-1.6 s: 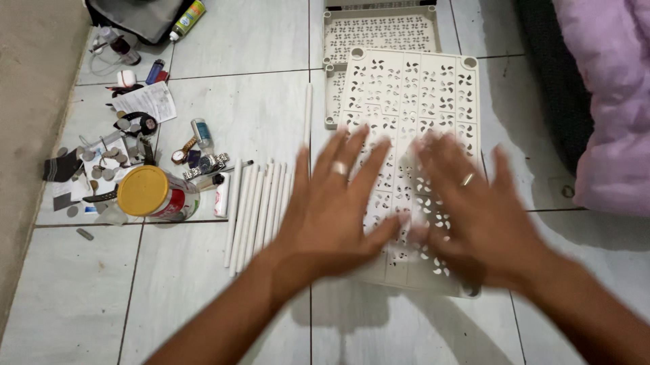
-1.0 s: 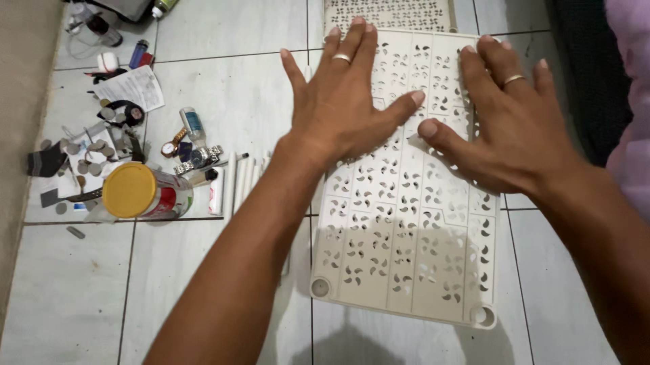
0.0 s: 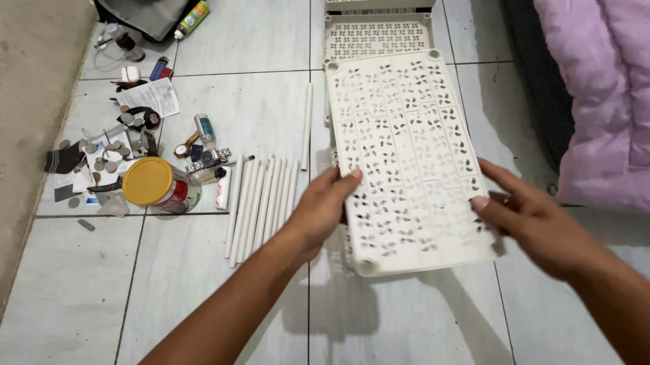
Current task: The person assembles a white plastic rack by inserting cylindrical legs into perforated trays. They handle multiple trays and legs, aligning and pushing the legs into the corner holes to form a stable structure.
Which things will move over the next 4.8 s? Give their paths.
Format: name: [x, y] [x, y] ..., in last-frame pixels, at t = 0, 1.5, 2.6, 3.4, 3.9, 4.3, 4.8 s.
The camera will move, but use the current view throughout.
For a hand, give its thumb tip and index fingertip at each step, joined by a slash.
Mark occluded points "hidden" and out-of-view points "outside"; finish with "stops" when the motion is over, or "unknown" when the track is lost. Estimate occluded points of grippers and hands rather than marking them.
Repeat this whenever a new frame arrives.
white perforated plastic rack: [408, 160] [443, 199] [474, 187] [452, 202] stops
white plastic tube leg: hidden hidden [265, 206] [346, 127] [389, 138] [374, 142] [366, 173]
left hand: [357, 173]/[365, 175] [325, 242]/[315, 230] [260, 247]/[257, 245] [329, 222]/[358, 202] [325, 235]/[341, 211] [330, 256]/[343, 224] [332, 254]/[334, 235]
right hand: [476, 202]/[478, 166] [533, 189]/[533, 173] [547, 215]/[558, 217] [371, 186]/[364, 112] [370, 189]/[359, 152] [346, 224]/[328, 198] [346, 242]/[322, 220]

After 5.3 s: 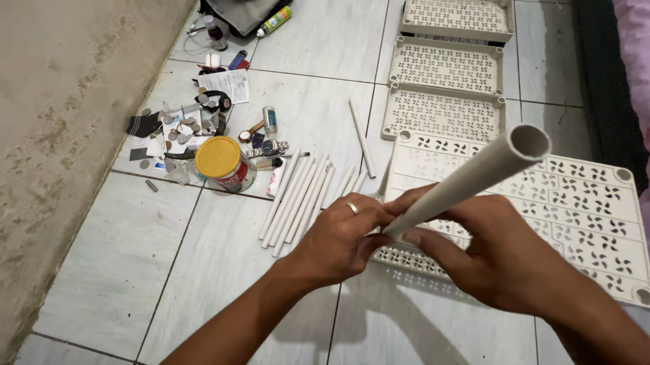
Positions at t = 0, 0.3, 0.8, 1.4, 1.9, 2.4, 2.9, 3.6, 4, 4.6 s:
white plastic tube leg: [454, 191] [447, 178] [438, 170] [450, 221] [462, 197] [457, 177] [472, 183] [446, 135] [449, 119] [439, 123]
left hand: [388, 241]/[394, 223] [389, 243]/[391, 223] [385, 258]/[388, 238] [378, 260]/[389, 222] [474, 266]/[471, 260] [484, 233]/[467, 237] [489, 218]/[469, 232] [444, 52]/[439, 131] [485, 64]/[463, 123] [457, 168]/[438, 175]
right hand: [407, 244]/[388, 209] [503, 201]/[435, 131] [466, 196]/[468, 245] [390, 248]/[405, 254] [387, 252]/[385, 189] [405, 252]/[405, 189] [406, 240]/[411, 180] [388, 209]/[403, 178] [394, 203]/[399, 172] [403, 207]/[402, 154]

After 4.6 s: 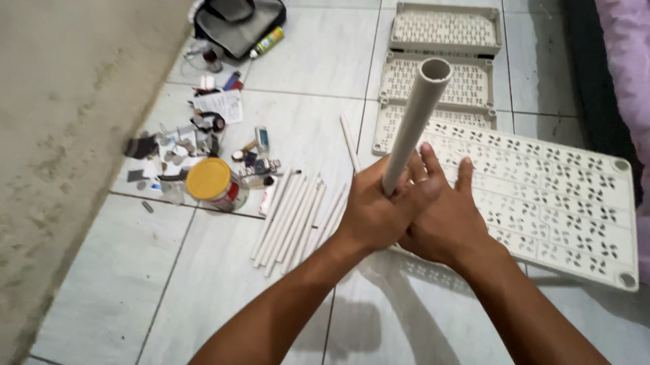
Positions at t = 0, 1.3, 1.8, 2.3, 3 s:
white plastic tube leg: [408, 137] [413, 115] stops
white plastic tube leg: hidden [332, 213] [331, 215] [332, 232] [578, 186]
left hand: [434, 179]/[418, 186] [323, 255]/[308, 249] [314, 261]/[312, 263] [320, 254]/[310, 256] [346, 179]/[336, 201]
right hand: [391, 217]/[388, 165] [431, 210]/[454, 161] [429, 216]/[451, 170] [429, 218]/[455, 169] [570, 184]/[539, 194]

